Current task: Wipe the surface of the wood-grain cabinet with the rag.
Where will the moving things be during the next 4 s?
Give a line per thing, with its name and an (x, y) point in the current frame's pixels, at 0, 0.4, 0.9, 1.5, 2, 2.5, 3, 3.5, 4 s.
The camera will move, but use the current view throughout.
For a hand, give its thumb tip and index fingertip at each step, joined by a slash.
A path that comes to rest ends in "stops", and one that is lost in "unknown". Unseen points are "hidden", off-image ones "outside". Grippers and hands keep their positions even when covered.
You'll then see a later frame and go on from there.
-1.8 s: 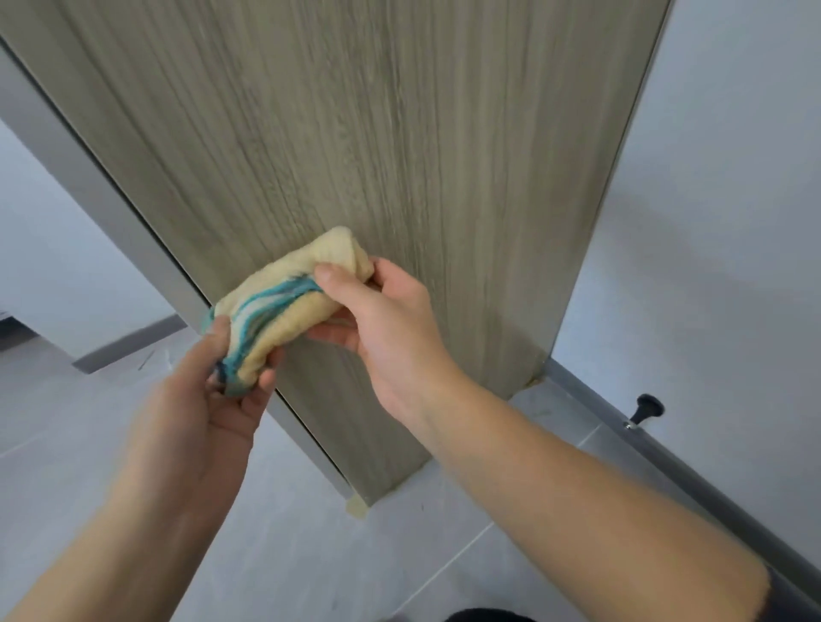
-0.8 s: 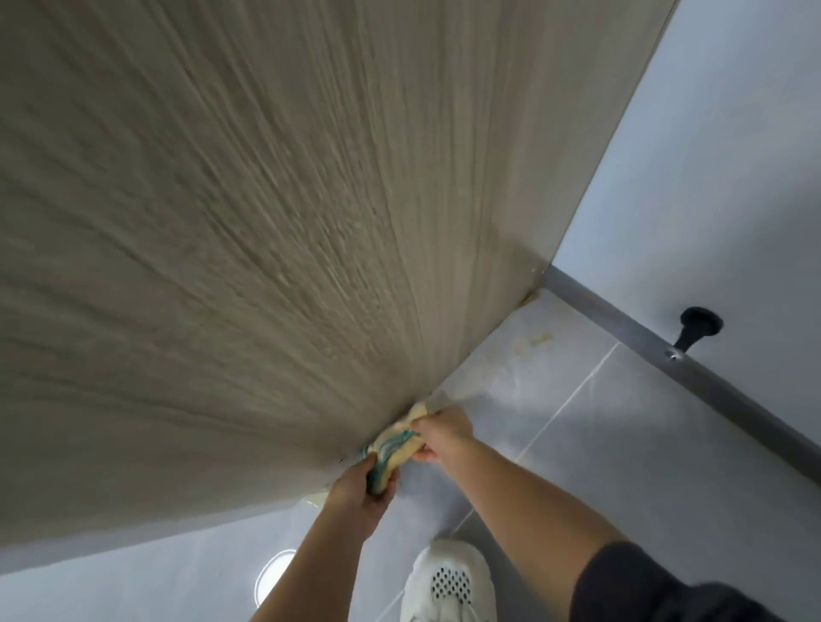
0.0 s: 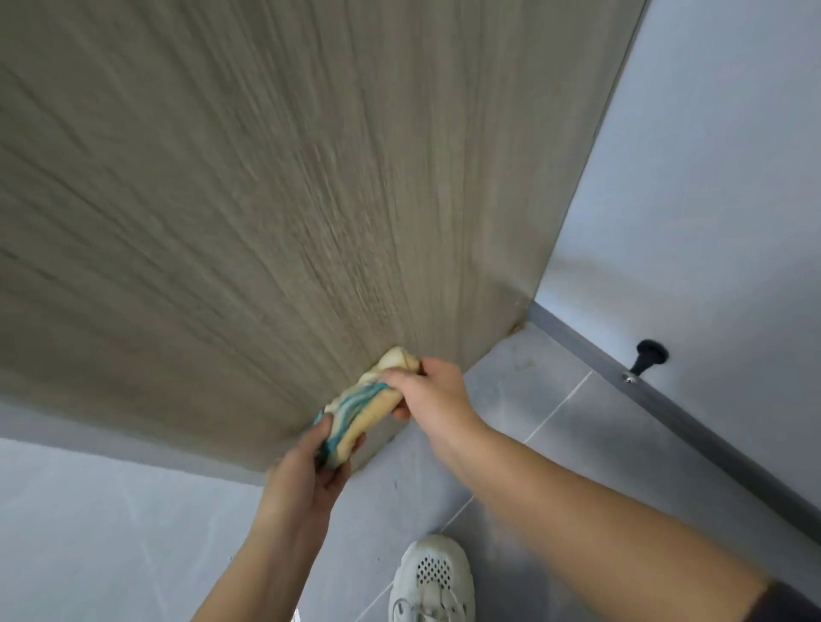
yellow rag with blue trim: (363, 404) (280, 249) (428, 393) (428, 411) (423, 363) (345, 178) (489, 388) (476, 397) (452, 388)
left hand: (331, 416)/(342, 411) (193, 275)/(231, 269) (402, 404)/(411, 409) (416, 420)/(426, 418) (398, 377)/(415, 379) (275, 218)/(314, 209) (465, 400)/(480, 409) (455, 406)/(466, 408) (437, 396)/(446, 392)
right hand: (382, 370)/(389, 377) (319, 193)/(324, 200) (450, 375)/(452, 375) (446, 393)/(446, 400) (437, 338)/(441, 345) (385, 128)/(399, 130) (515, 369)/(520, 369) (496, 382)/(498, 386) (470, 369)/(468, 377)

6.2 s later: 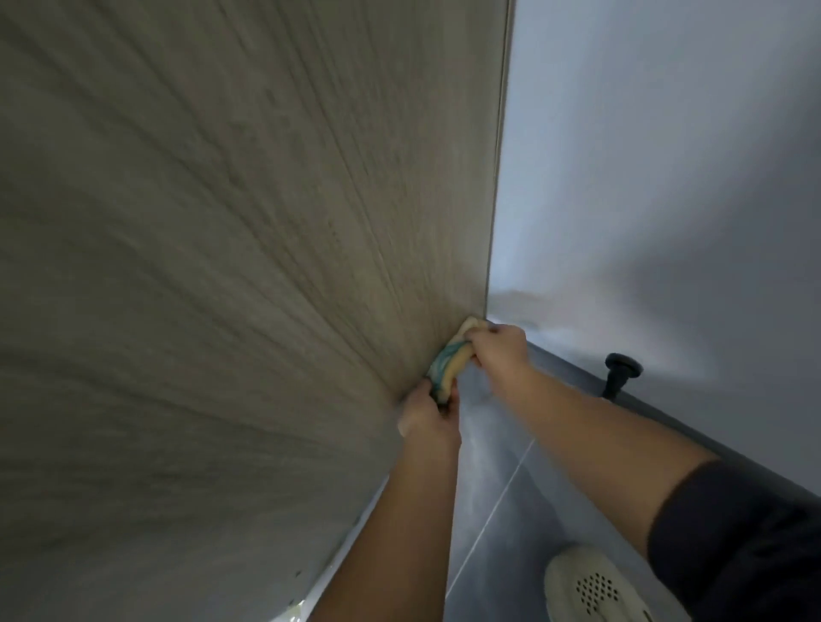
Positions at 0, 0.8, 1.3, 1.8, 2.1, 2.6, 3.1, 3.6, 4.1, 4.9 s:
yellow rag with blue trim: (452, 359) (417, 164) (474, 362) (470, 342) (472, 290) outside hidden hidden hidden hidden
left hand: (431, 376)/(445, 375) (374, 257)/(398, 240) (452, 373)/(454, 380) (452, 364)/(462, 364) (450, 315)/(460, 316) outside unknown
right hand: (468, 333)/(468, 343) (453, 88)/(448, 83) (490, 346)/(491, 351) (486, 323)/(482, 329) (485, 265)/(485, 265) outside unknown

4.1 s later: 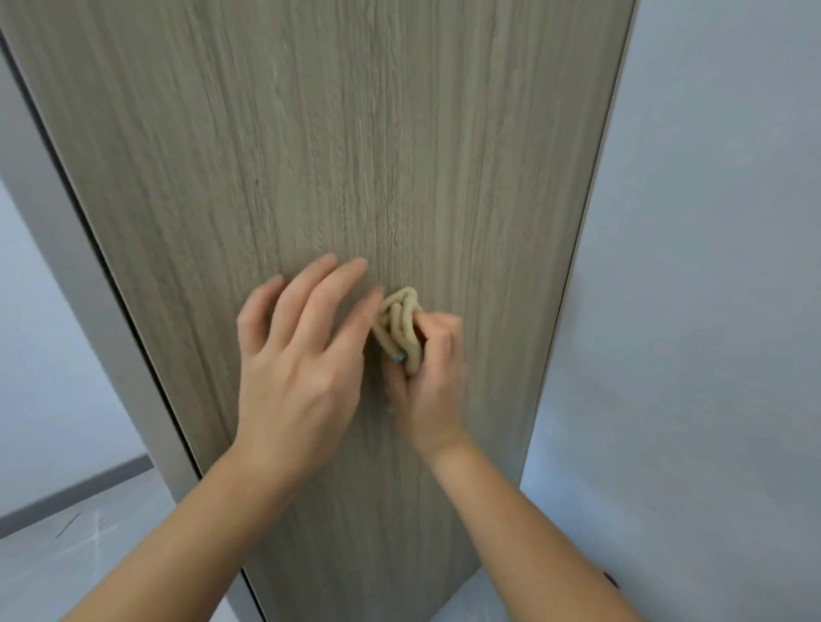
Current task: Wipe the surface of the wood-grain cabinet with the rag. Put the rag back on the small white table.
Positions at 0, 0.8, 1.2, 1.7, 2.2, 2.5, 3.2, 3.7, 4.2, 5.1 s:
yellow rag with blue trim: (399, 327) outside hidden hidden hidden hidden hidden hidden hidden outside
left hand: (343, 314)/(365, 287) outside unknown
right hand: (383, 349)/(402, 316) outside unknown

